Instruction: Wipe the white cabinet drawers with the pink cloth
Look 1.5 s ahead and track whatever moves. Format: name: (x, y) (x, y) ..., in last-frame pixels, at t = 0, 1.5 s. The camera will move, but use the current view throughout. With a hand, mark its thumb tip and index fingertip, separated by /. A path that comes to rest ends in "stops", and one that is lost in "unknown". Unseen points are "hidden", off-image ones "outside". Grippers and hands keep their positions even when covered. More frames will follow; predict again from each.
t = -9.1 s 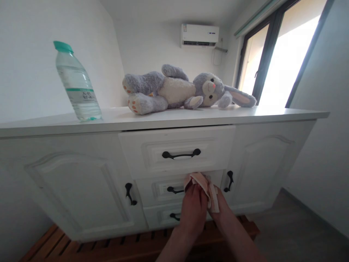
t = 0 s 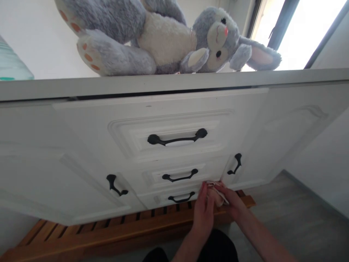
pink cloth: (216, 194) (198, 192)
left hand: (210, 196)/(206, 185) (201, 208)/(198, 194)
right hand: (217, 185)/(216, 182) (198, 190)/(200, 188)

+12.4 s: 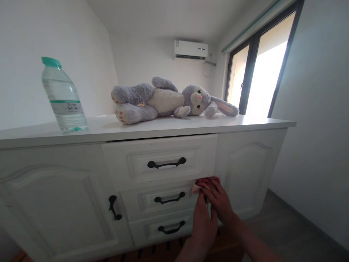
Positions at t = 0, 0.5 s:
pink cloth: (205, 185) (152, 213)
left hand: (210, 209)/(203, 193) (156, 234)/(153, 222)
right hand: (205, 195)/(200, 188) (150, 219)/(149, 217)

